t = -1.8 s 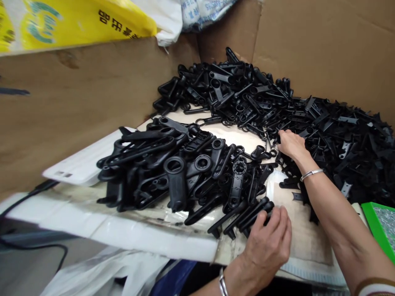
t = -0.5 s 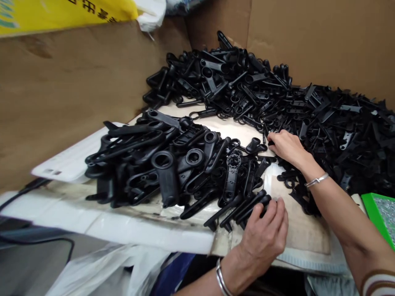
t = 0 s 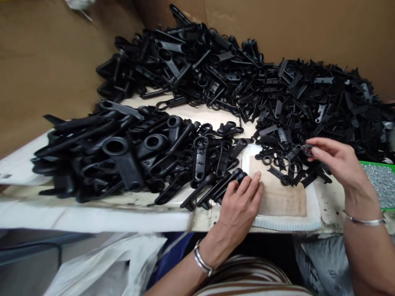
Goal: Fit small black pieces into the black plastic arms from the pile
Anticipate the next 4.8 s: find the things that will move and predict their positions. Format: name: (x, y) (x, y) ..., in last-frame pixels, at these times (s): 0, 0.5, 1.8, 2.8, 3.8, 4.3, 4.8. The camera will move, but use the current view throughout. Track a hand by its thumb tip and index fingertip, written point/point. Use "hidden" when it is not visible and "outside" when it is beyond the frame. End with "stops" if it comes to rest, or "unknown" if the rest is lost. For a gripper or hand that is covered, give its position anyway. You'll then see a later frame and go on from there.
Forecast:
small black ribbed ring: (307, 150) (305, 197) (311, 197) (294, 217) hidden hidden (231, 178)
black plastic arm with eyelet: hidden hidden (284, 196) (287, 218) hidden hidden (224, 191)
small black ribbed ring: hidden hidden hidden hidden (287, 179) (309, 187) (311, 200)
left hand: (256, 192)/(261, 185) (277, 181)/(281, 177) (303, 206)/(293, 188) (293, 230)/(301, 212) (225, 178)/(233, 159) (260, 184)/(267, 178) (299, 153)/(297, 152)
right hand: (311, 151)/(306, 141) (303, 200)/(296, 189) (308, 203)/(307, 188) (300, 223)/(292, 206) (285, 185)/(286, 173) (312, 194)/(308, 180) (317, 202)/(306, 191)

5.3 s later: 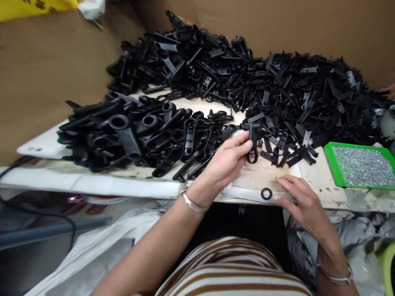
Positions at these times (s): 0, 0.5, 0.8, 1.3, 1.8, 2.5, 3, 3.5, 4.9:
small black ribbed ring: (266, 193) (275, 174) (273, 180) (282, 193) (277, 196) (275, 179) (265, 176) (265, 176) hidden
black plastic arm with eyelet: (252, 144) (251, 177) (250, 182) (248, 179) (263, 189) (258, 182) (258, 184) (258, 185) hidden
left hand: (256, 144)/(263, 137) (260, 181)/(265, 167) (256, 182)/(261, 169) (252, 183)/(249, 176) (250, 211)/(257, 192) (266, 196)/(270, 175) (263, 196)/(271, 171) (262, 193)/(270, 170) (210, 157)/(221, 145)
right hand: (276, 196)/(271, 183) (279, 179)/(274, 169) (276, 177)/(270, 175) (279, 195)/(276, 186) (275, 202)/(275, 207) (275, 187)/(280, 176) (267, 185)/(266, 174) (269, 186)/(266, 172) (260, 149)/(257, 139)

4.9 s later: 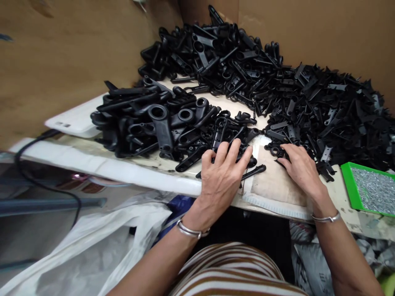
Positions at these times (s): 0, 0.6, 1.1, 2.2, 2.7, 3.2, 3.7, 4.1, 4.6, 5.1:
small black ribbed ring: (281, 152) (337, 186) (334, 190) (333, 189) (324, 189) (311, 182) (294, 198) hidden hidden hidden
black plastic arm with eyelet: hidden hidden hidden hidden (306, 183) (300, 187) (289, 200) hidden hidden hidden
left hand: (240, 161)/(250, 149) (258, 160)/(260, 152) (316, 146)/(313, 147) (304, 138)/(301, 142) (314, 204)/(315, 181) (302, 201)/(313, 178) (297, 207)/(302, 193) (284, 206)/(293, 191) (243, 156)/(261, 148) (261, 154)/(265, 138)
right hand: (281, 158)/(280, 147) (335, 190)/(339, 181) (331, 194)/(336, 188) (331, 195)/(333, 186) (319, 196)/(325, 185) (309, 187)/(310, 177) (301, 204)/(295, 191) (290, 198)/(275, 202) (300, 163)/(294, 154) (340, 152)/(333, 147)

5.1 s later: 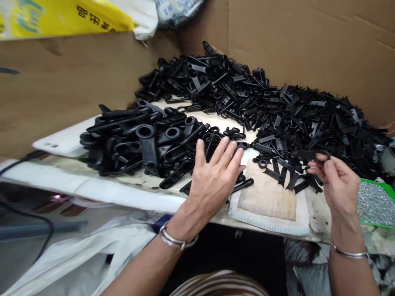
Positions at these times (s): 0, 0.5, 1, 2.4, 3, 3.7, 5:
small black ribbed ring: hidden hidden hidden (269, 186) (265, 184) (268, 197) hidden
flat black plastic strip: (312, 154) (291, 180) (290, 179) hidden hidden hidden hidden
left hand: (244, 167)/(248, 152) (265, 202)/(270, 190) (264, 199)/(265, 182) (263, 199)/(264, 180) (265, 201)/(268, 178) (266, 208)/(271, 200) (229, 169)/(234, 156)
right hand: (321, 162)/(315, 158) (301, 176)/(296, 174) (294, 154)/(294, 149) (272, 191)/(266, 183) (266, 190)/(265, 180) (273, 202)/(268, 192) (329, 189)/(334, 180)

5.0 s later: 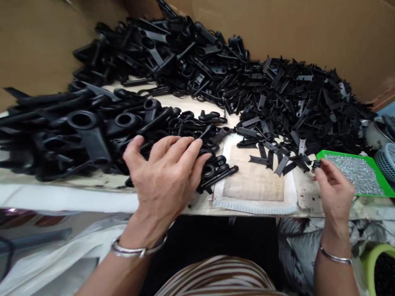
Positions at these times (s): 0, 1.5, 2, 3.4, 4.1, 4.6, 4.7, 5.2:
small black ribbed ring: (317, 164) (309, 174) (307, 175) (304, 176) (308, 172) (277, 163) (274, 163) (265, 162)
black plastic arm with eyelet: hidden hidden hidden hidden (287, 155) (263, 166) (260, 166) (258, 169)
left hand: (205, 157)/(209, 141) (268, 151)/(270, 152) (263, 115)/(267, 114) (267, 103)/(266, 101) (298, 162)/(296, 151) (276, 178)/(276, 157) (274, 177)/(272, 154) (264, 179)/(271, 154)
right hand: (316, 168)/(321, 158) (311, 177)/(310, 171) (309, 179)/(310, 172) (306, 180)/(307, 174) (307, 177)/(311, 168) (280, 170)/(280, 158) (275, 170)/(276, 157) (267, 169)/(267, 157)

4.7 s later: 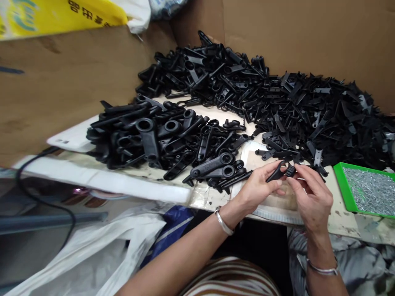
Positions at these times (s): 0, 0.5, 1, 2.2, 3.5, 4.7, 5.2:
small black ribbed ring: (290, 170) (281, 169) (281, 177) hidden hidden hidden hidden
black plastic arm with eyelet: (276, 173) (274, 175) (274, 184) (246, 171) stops
left hand: (290, 184)/(289, 162) (279, 185)/(287, 162) (279, 193)/(288, 174) (257, 182)/(266, 172) (261, 184)/(264, 176) stops
right hand: (291, 177)/(292, 165) (283, 176)/(283, 165) (281, 184)/(283, 178) (289, 123)/(285, 122) (281, 118)/(281, 115) (265, 149)/(265, 144) (239, 113)/(238, 106)

